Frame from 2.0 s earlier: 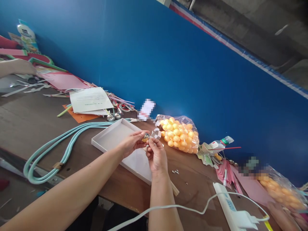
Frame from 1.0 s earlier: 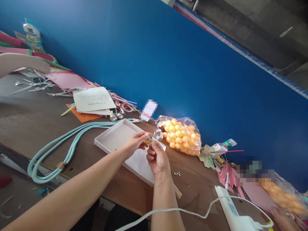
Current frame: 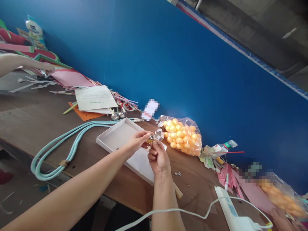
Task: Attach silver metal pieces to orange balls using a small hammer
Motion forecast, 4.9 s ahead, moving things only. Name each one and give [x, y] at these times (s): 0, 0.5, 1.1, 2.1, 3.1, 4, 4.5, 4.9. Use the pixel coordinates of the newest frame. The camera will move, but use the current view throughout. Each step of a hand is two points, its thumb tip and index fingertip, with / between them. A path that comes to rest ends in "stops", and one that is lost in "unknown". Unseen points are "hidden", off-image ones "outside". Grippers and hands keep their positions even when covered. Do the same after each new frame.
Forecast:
orange ball with silver metal cap: [151, 139] [151, 139] [150, 140] [151, 141] [148, 136] [141, 130] stops
small hammer with wooden handle: [176, 189] [176, 189] [176, 189] [176, 189] [161, 168] [153, 146] stops
left hand: [153, 133]/[154, 135] [153, 133]/[154, 134] [153, 133]/[154, 135] [154, 135]/[154, 136] [152, 134]/[151, 133] [142, 125]/[143, 127] stops
right hand: [154, 142]/[155, 141] [153, 142]/[154, 142] [153, 142]/[154, 143] [152, 141]/[154, 145] [150, 154]/[150, 149] [153, 144]/[153, 136] stops

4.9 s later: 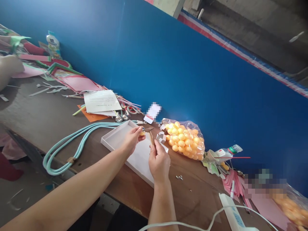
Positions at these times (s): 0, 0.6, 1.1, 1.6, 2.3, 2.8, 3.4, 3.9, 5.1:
small hammer with wooden handle: [154, 146] [153, 147] [153, 147] [155, 147] [163, 169] [155, 145] stops
right hand: [153, 146]/[154, 138] [153, 147]/[153, 139] [153, 147]/[152, 139] [154, 148]/[154, 140] [153, 156]/[150, 150] [156, 147]/[156, 137] [154, 148]/[154, 138] stops

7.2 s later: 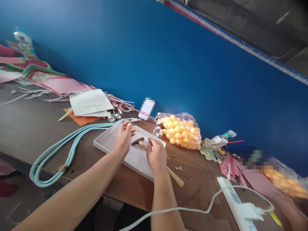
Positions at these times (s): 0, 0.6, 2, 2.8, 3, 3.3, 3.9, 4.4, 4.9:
orange ball with silver metal cap: [133, 128] [133, 129] [141, 128] [144, 132] [145, 132] [145, 134] stops
small hammer with wooden handle: [158, 160] [167, 170] stops
left hand: [132, 123]/[132, 122] [133, 123]/[133, 122] [139, 123]/[144, 124] [142, 127]/[146, 131] [143, 128]/[147, 132] [144, 129]/[147, 132] [147, 129]/[150, 131] stops
right hand: [149, 143]/[147, 139] [195, 161]/[192, 158] [152, 131]/[152, 132] [149, 136]/[149, 137] [149, 135]/[148, 137] [150, 135]/[149, 138] [150, 137]/[151, 136] stops

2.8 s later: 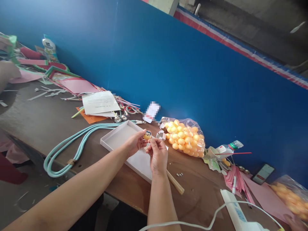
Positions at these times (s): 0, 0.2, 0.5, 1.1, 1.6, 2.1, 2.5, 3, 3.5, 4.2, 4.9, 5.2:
left hand: [146, 130]/[150, 134] [147, 131]/[151, 135] [148, 132]/[151, 136] [151, 133]/[153, 135] stops

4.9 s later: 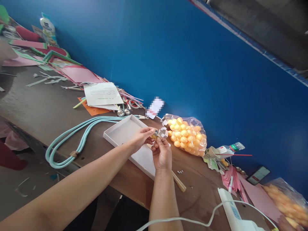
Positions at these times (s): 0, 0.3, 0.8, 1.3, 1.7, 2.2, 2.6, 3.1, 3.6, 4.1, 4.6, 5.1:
orange ball with silver metal cap: [155, 135] [155, 136] [156, 136] [155, 136] [153, 133] [148, 129] [147, 127] [144, 125] [143, 125] [146, 125] stops
small hammer with wooden handle: [172, 173] [172, 173] [172, 173] [172, 173] [172, 173] [164, 162] [165, 140] [157, 141] [156, 141] [160, 140] stops
left hand: [157, 129]/[159, 131] [158, 129]/[159, 131] [158, 131]/[159, 133] [158, 130]/[160, 133] [152, 127]/[156, 132] [145, 123]/[150, 127] [145, 122]/[149, 125] [142, 121]/[145, 123] [141, 121]/[144, 123] [147, 121]/[147, 124] stops
right hand: [157, 138]/[159, 138] [157, 138]/[159, 139] [157, 138]/[158, 140] [157, 138]/[158, 142] [161, 138]/[160, 139] [155, 151]/[154, 149] [164, 141]/[163, 136] [156, 143]/[154, 137] stops

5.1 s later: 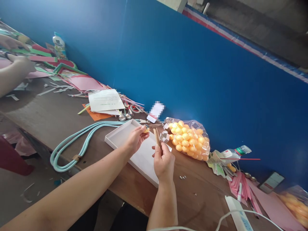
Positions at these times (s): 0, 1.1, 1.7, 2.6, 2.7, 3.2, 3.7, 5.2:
orange ball with silver metal cap: [146, 129] [146, 130] [146, 129] [146, 130] [146, 130] [144, 130] [142, 129] [156, 139]
small hammer with wooden handle: [159, 144] [157, 143] [158, 144] [156, 144] [157, 144] [156, 146] [158, 145] [173, 181]
left hand: [146, 126]/[147, 127] [146, 126]/[147, 126] [147, 126]/[147, 126] [146, 126]/[147, 126] [146, 126]/[147, 126] [143, 125]/[145, 127] [141, 124]/[142, 127] [157, 135]/[159, 138]
right hand: [157, 146]/[155, 141] [156, 146]/[153, 142] [156, 145]/[154, 141] [156, 146]/[153, 141] [156, 146]/[153, 141] [155, 147]/[152, 142] [157, 147]/[156, 141] [158, 142]/[159, 137]

